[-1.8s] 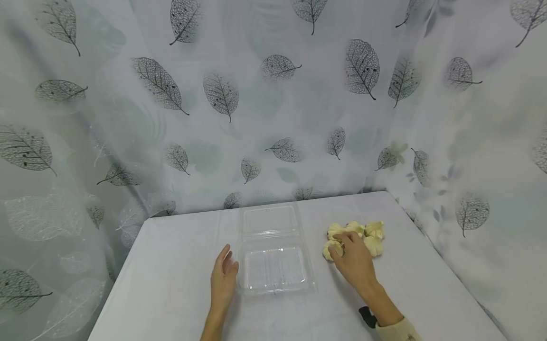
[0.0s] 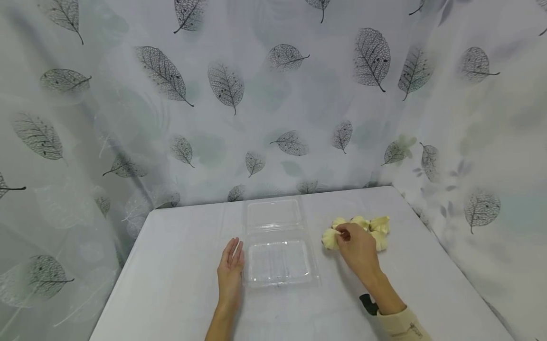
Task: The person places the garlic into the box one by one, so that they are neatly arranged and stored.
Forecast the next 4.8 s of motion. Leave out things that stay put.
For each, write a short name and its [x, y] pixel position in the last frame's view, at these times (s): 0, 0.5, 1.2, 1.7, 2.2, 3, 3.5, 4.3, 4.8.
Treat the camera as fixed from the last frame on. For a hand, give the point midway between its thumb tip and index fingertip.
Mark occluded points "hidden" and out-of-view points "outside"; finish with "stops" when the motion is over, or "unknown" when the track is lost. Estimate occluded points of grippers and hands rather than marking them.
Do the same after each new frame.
white garlic bulb: [330, 239] [326, 235] [315, 234] [307, 236] [298, 238] [293, 245] stops
right hand: [339, 233] [336, 229] [323, 229] [314, 230] [304, 232] [300, 240] [298, 240] [312, 233] [330, 229]

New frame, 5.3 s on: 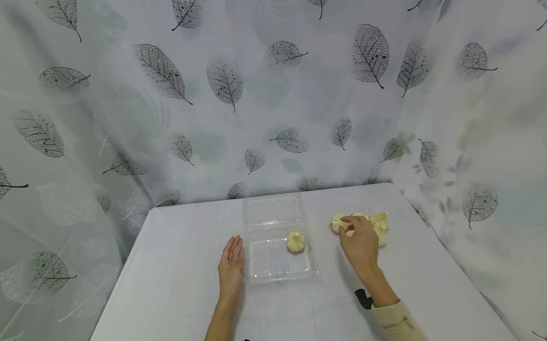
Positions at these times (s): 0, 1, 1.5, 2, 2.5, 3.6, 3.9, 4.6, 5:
white garlic bulb: [355, 239] [355, 239] [352, 239] [352, 241] [350, 238] [342, 233] [340, 232] [329, 231] [322, 229]
right hand: [344, 225] [362, 226] [364, 228] [361, 229] [360, 229] [353, 223] [350, 223] [337, 221] [330, 220]

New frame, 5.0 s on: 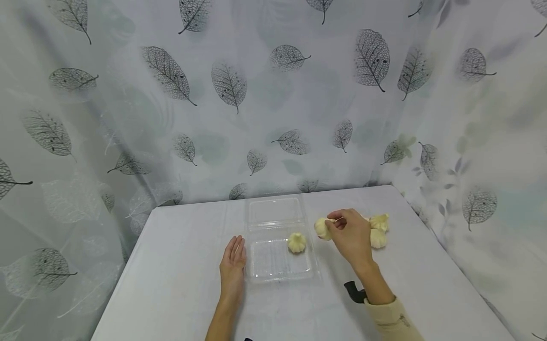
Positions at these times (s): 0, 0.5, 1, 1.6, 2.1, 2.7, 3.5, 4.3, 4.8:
white garlic bulb: [324, 228] [315, 229] [307, 229] [293, 231] [286, 234] [281, 239] [277, 240] stops
right hand: [331, 221] [321, 222] [313, 223] [300, 225] [291, 228] [285, 233] stops

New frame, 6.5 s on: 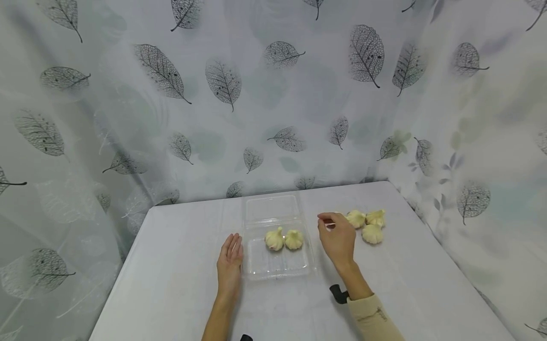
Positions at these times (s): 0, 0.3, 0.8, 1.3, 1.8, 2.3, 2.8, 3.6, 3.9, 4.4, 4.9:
white garlic bulb: [372, 234] [372, 234] [372, 234] [372, 234] [371, 234] [371, 233] [370, 233] [366, 230] [364, 229] [357, 225] [349, 222]
right hand: [323, 218] [328, 218] [338, 217] [347, 217] [359, 218] [374, 220] [381, 223] [378, 221] [376, 219] [369, 216] [361, 212]

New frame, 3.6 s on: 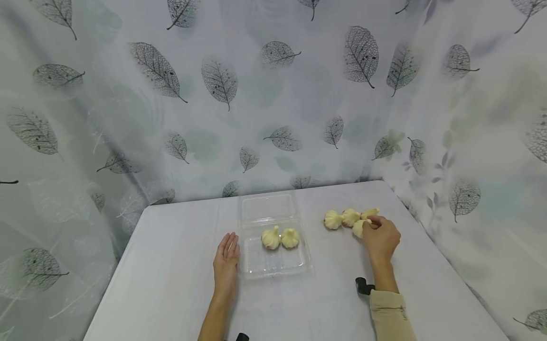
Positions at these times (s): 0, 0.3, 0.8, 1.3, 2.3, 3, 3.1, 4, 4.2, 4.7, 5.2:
white garlic bulb: [361, 228] [358, 227] [352, 223] [344, 220] [324, 217] [306, 218] [302, 218] [281, 222] [278, 222] [270, 225] [262, 230]
right hand: [372, 219] [371, 217] [364, 214] [356, 211] [332, 207] [311, 209] [308, 210] [286, 214] [283, 215] [275, 216] [266, 221]

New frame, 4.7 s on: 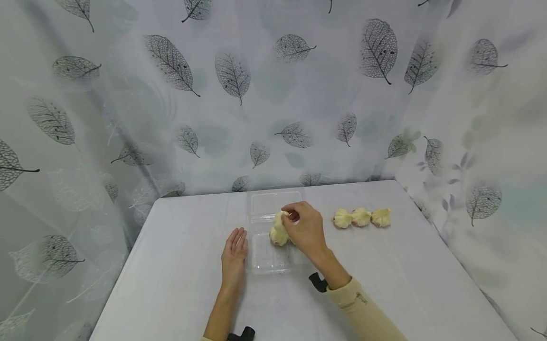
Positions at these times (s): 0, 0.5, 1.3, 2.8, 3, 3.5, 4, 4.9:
white garlic bulb: [280, 222] [272, 226] [259, 232] [259, 240] stops
right hand: [285, 214] [276, 218] [265, 224] [264, 230] [266, 230] [281, 224] [308, 216] [336, 212]

